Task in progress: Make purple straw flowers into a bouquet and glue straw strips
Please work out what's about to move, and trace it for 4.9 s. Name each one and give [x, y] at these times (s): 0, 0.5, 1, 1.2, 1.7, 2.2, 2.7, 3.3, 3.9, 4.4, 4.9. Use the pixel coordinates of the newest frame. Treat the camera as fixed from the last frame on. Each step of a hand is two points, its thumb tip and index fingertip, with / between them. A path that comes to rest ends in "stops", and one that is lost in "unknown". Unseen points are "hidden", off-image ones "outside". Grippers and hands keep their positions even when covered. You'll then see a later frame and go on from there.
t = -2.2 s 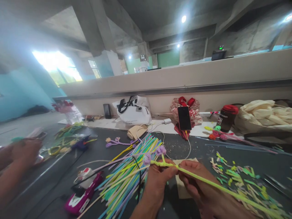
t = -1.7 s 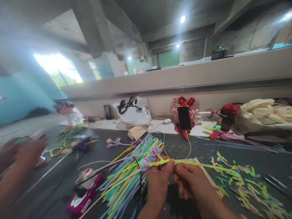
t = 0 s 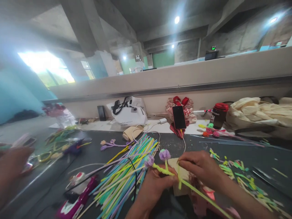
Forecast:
purple flower bunch with yellow-green stems: [174, 175] [172, 168] [167, 165] [174, 173] [172, 171] [169, 168] [173, 163] [169, 164] [174, 164] stops
left hand: [178, 180]/[178, 181] [174, 172]/[174, 175] [170, 168]/[171, 169] [175, 176]/[177, 176] [173, 174]/[173, 174] [172, 171]/[171, 173] [159, 161]/[162, 156] [171, 168]/[170, 164] [176, 168]/[176, 166] [174, 168]/[175, 167] [177, 170]/[179, 168]
right hand: [181, 163]/[181, 171] [176, 163]/[174, 171] [174, 174]/[175, 184] [180, 165]/[181, 174] [175, 175]/[177, 186] [173, 171]/[172, 173] [175, 166]/[175, 168] [172, 170]/[171, 170] [174, 166]/[173, 165] [173, 166]/[174, 168] [174, 166]/[173, 170]

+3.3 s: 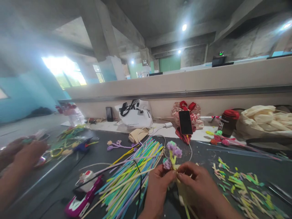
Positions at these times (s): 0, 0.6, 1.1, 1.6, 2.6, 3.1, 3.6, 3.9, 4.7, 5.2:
purple flower bunch with yellow-green stems: [175, 169] [181, 170] [181, 171] [180, 169] [173, 168] [173, 171] [173, 171] [176, 171] [175, 170] [179, 170]
left hand: [178, 173]/[177, 170] [184, 174]/[183, 172] [181, 174]/[182, 174] [184, 176]/[187, 175] [176, 168]/[177, 172] [175, 169]/[175, 171] [174, 169]/[175, 169] [178, 172]/[178, 172] [176, 169]/[176, 167] [183, 176]/[184, 173]
right hand: [178, 176]/[178, 176] [181, 172]/[180, 171] [180, 172]/[180, 175] [181, 172]/[180, 176] [178, 181]/[175, 186] [178, 182]/[180, 189] [176, 181]/[178, 183] [175, 182]/[179, 178] [178, 172]/[177, 171] [179, 174]/[177, 170]

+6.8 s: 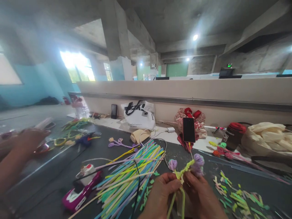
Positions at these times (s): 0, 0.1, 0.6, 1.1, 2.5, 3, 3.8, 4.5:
purple flower bunch with yellow-green stems: [181, 176] [181, 177] [183, 179] [179, 176] [179, 179] [186, 189] [170, 169] [169, 170]
left hand: [183, 183]/[178, 182] [184, 185]/[181, 184] [185, 188]/[182, 188] [180, 181]/[177, 181] [179, 187]/[175, 184] [183, 200]/[183, 198] [171, 170]/[169, 169] [171, 172]/[173, 174]
right hand: [186, 173]/[185, 171] [186, 173]/[185, 172] [181, 178]/[181, 180] [180, 178]/[180, 179] [184, 192]/[182, 194] [192, 177]/[189, 181] [177, 178]/[168, 172] [177, 179]/[167, 174]

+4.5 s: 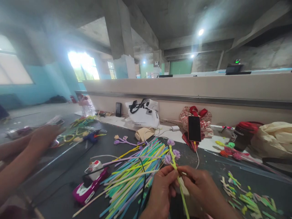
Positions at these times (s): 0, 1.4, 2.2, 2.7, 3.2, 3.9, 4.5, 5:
purple flower bunch with yellow-green stems: [176, 168] [174, 171] [182, 174] [187, 175] [186, 175] [186, 176] [187, 177] [180, 171]
left hand: [178, 171]/[179, 173] [176, 168]/[173, 175] [185, 175]/[181, 184] [189, 181]/[186, 186] [188, 181]/[185, 186] [190, 181]/[188, 188] [190, 187]/[186, 189] [182, 175]/[183, 177]
right hand: [184, 178]/[173, 173] [180, 186]/[177, 192] [184, 177]/[181, 176] [187, 172]/[183, 172] [184, 167]/[188, 177] [185, 166]/[181, 169] [185, 167]/[186, 176] [183, 171]/[180, 174]

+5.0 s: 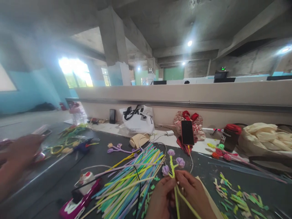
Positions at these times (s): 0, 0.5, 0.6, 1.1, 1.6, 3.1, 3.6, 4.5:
purple flower bunch with yellow-green stems: [174, 176] [173, 177] [174, 176] [186, 193] [184, 187] [180, 195] [182, 194] [182, 192]
left hand: [176, 179]/[177, 182] [174, 180]/[173, 178] [172, 178]/[175, 177] [177, 189]/[179, 188] [181, 192]/[182, 182] [184, 201]/[184, 199] [188, 200]/[186, 200] [187, 194]/[187, 193]
right hand: [176, 176]/[174, 180] [172, 184]/[174, 192] [175, 181]/[176, 190] [194, 205]/[196, 215] [190, 195]/[191, 204] [187, 206]/[190, 215] [188, 207]/[191, 215] [188, 201]/[192, 211]

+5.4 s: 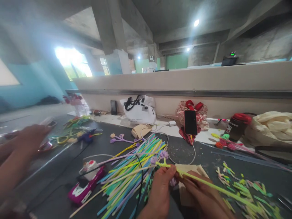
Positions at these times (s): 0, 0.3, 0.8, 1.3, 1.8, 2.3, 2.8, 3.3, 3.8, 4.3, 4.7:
purple flower bunch with yellow-green stems: [178, 171] [174, 168] [187, 186] [182, 177] [182, 178] [178, 173] [179, 176] [181, 178] [179, 175] [178, 174] [174, 173]
left hand: [175, 167]/[177, 174] [175, 167]/[175, 169] [190, 188]/[193, 194] [184, 178]/[186, 184] [185, 182]/[185, 180] [178, 174]/[175, 172] [178, 176]/[178, 177] [184, 182]/[179, 179] [178, 175]/[176, 175] [178, 176]/[171, 173] [174, 173]/[172, 174]

